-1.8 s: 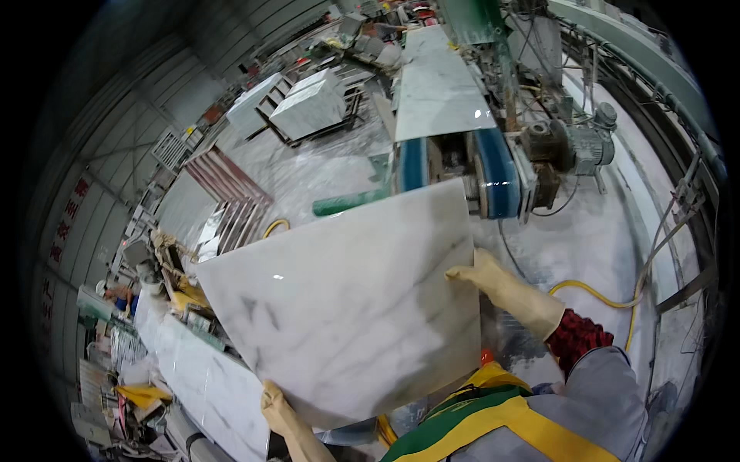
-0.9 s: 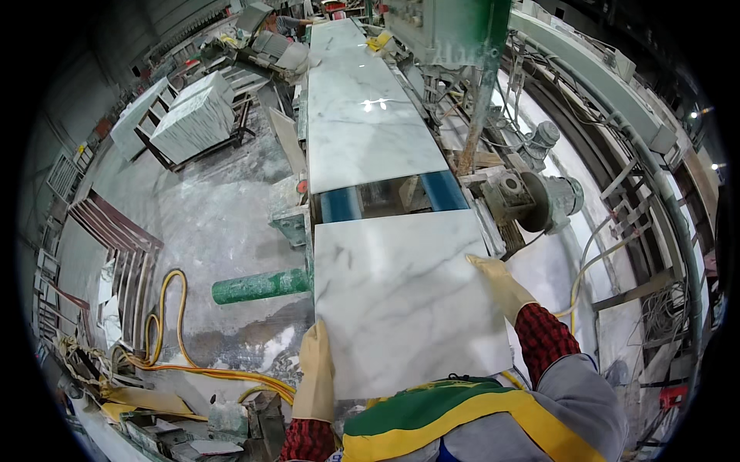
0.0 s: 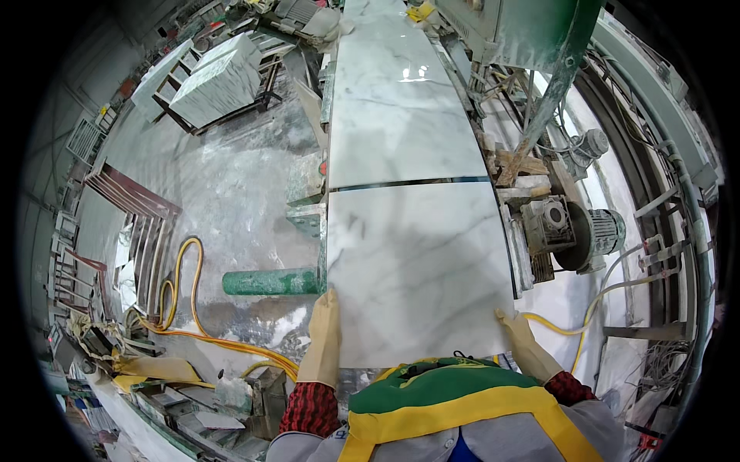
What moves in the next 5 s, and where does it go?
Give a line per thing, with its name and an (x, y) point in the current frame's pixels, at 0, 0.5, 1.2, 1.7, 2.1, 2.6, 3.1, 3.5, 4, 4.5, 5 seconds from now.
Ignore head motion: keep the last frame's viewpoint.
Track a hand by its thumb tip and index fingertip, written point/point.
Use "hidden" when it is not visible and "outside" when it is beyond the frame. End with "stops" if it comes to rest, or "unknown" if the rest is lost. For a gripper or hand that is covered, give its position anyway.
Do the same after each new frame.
white marble tile with faint grey veins: (419, 273) (418, 262) (410, 227) (407, 220) (408, 216) (407, 211) (406, 213) (400, 213) (397, 223) (408, 261) (412, 241)
left hand: (331, 290)/(331, 296) (336, 278)/(325, 282) (375, 251)/(366, 226) (373, 248)/(364, 224) (373, 246)/(364, 221) (371, 243)/(363, 218) (373, 235)/(364, 213) (376, 229)/(366, 207) (376, 225)/(368, 210) (282, 377)/(278, 378) outside
right hand: (496, 311)/(496, 312) (494, 301)/(501, 301) (443, 207)/(452, 180) (442, 192)/(448, 167) (440, 190)/(448, 166) (439, 186)/(447, 163) (440, 181)/(447, 159) (444, 254)/(445, 227) (438, 316)/(444, 281) (440, 291)/(440, 257) (429, 267)/(428, 238)

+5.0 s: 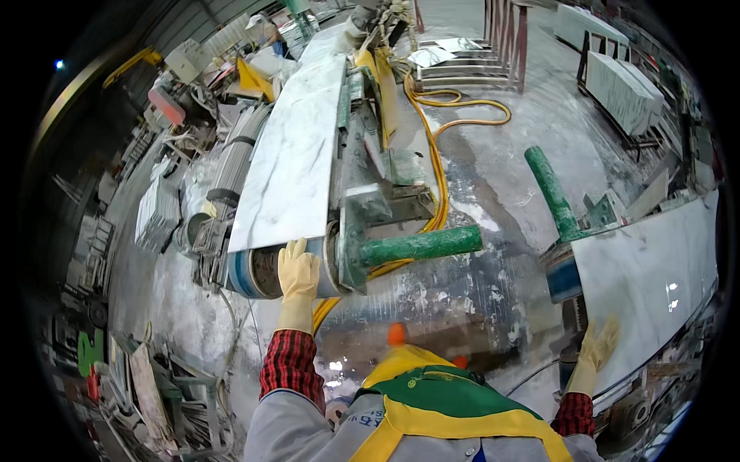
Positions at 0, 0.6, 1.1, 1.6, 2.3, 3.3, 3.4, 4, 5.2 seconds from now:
white marble tile with faint grey veins: (630, 295) (640, 274) stops
white marble tile with a long dark vein: (283, 202) (283, 202) (278, 206) (289, 210) (292, 208) (292, 214) (292, 214) (292, 218) (290, 224)
left hand: (318, 261)/(312, 260) (277, 265)/(273, 266) (266, 268)/(264, 264) (261, 248)/(258, 238) (272, 233)/(271, 218) (270, 240)/(270, 224) (270, 240)/(270, 225) (270, 243)/(270, 228) (269, 248)/(269, 233)
right hand: (595, 324)/(614, 316) (483, 341)/(496, 332) (332, 239)/(329, 218) (314, 216)/(315, 197) (323, 205)/(322, 188) (319, 208)/(320, 191) (319, 208)/(320, 191) (320, 211)/(320, 194) (321, 217)/(321, 199)

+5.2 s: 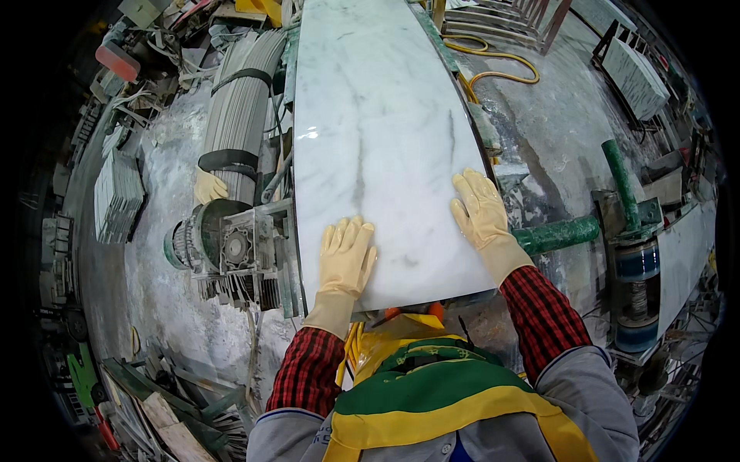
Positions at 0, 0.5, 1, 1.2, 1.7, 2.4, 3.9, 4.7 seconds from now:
white marble tile with a long dark vein: (393, 208) (392, 211) (394, 217) (395, 218) (396, 221) (395, 221) (400, 232) (403, 228)
left hand: (370, 250)/(368, 226) (371, 253)/(369, 230) (372, 258)/(369, 235) (372, 260)/(370, 236) (374, 264)/(371, 240) (375, 269)/(371, 247) (377, 280)/(372, 258) (380, 289)/(377, 268)
right hand: (457, 203)/(459, 178) (458, 206)/(460, 182) (459, 211)/(461, 186) (460, 212)/(462, 187) (461, 216)/(463, 191) (460, 221)/(463, 199) (485, 295)/(488, 277) (495, 320)/(502, 308)

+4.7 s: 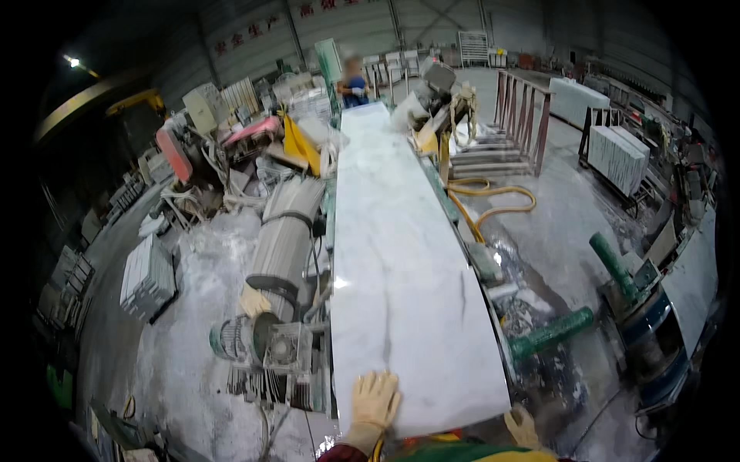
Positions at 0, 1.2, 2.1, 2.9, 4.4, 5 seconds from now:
white marble tile with a long dark vein: (416, 349) (411, 355) (422, 358) (574, 332) (631, 367) (645, 352)
left hand: (397, 394)/(394, 377) (394, 389)/(392, 367) (387, 303)/(374, 309) (492, 310)/(475, 325) (614, 319)/(600, 324) (627, 308)/(611, 315)
right hand: (504, 416)/(511, 406) (459, 428)/(466, 439) (466, 436)/(458, 427) (612, 389)/(612, 382) (657, 394)/(650, 399) (644, 406)/(636, 413)

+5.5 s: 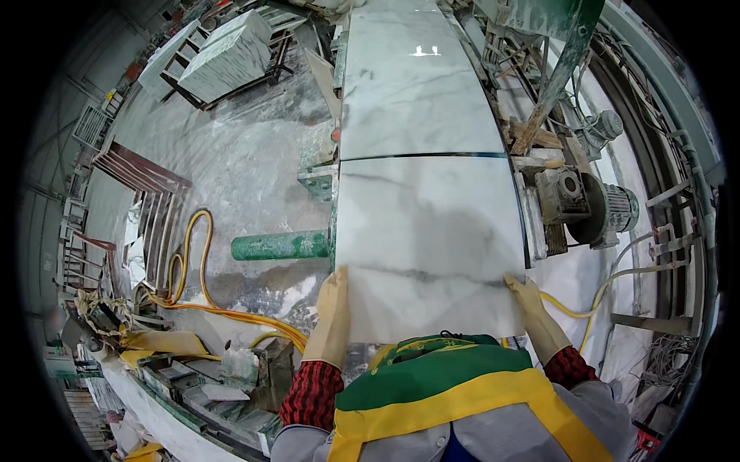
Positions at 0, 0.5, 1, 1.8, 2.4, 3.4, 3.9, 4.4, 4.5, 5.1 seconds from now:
white marble tile with a long dark vein: (430, 245) (431, 238) (431, 233) (428, 218) (431, 218) (424, 218) (414, 223) stops
left hand: (341, 267)/(340, 275) (343, 256)/(341, 264) (348, 258)/(341, 267) (341, 302)/(360, 304) (343, 300)/(356, 295) (343, 292)/(356, 284) (284, 328)/(284, 322) outside outside outside
right hand: (504, 276)/(507, 277) (505, 265)/(510, 266) (508, 261)/(510, 264) (517, 281)/(521, 288) (444, 295)/(435, 266) (463, 297)/(456, 269) (551, 291)/(561, 283) (466, 304)/(472, 305) (460, 302)/(465, 299) (449, 343)/(456, 338)

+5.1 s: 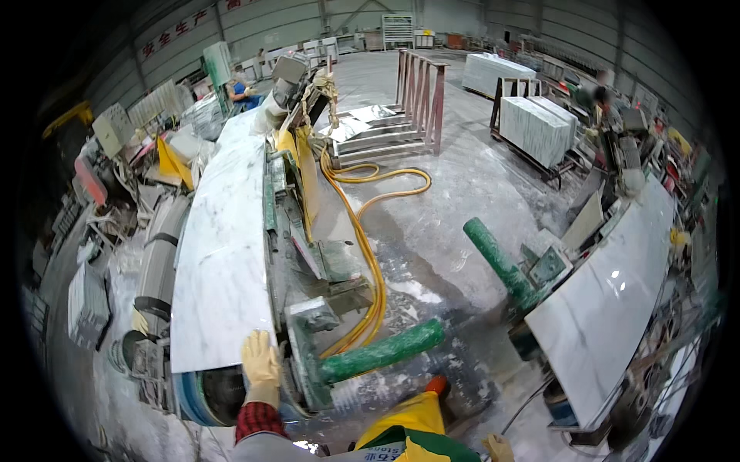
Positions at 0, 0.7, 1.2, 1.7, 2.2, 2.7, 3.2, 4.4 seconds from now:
left hand: (276, 347)/(266, 331) (276, 349)/(268, 333) (230, 355)/(230, 342) (211, 350)/(206, 333) (203, 347)/(196, 333) (203, 347)/(196, 333) (204, 347)/(197, 334) (204, 353)/(196, 341)
right hand: (485, 429)/(487, 432) (420, 445)/(423, 445) (353, 417)/(357, 414) (274, 364)/(273, 345) (259, 330)/(259, 312) (261, 331)/(260, 313) (267, 350)/(265, 332) (272, 357)/(267, 340)

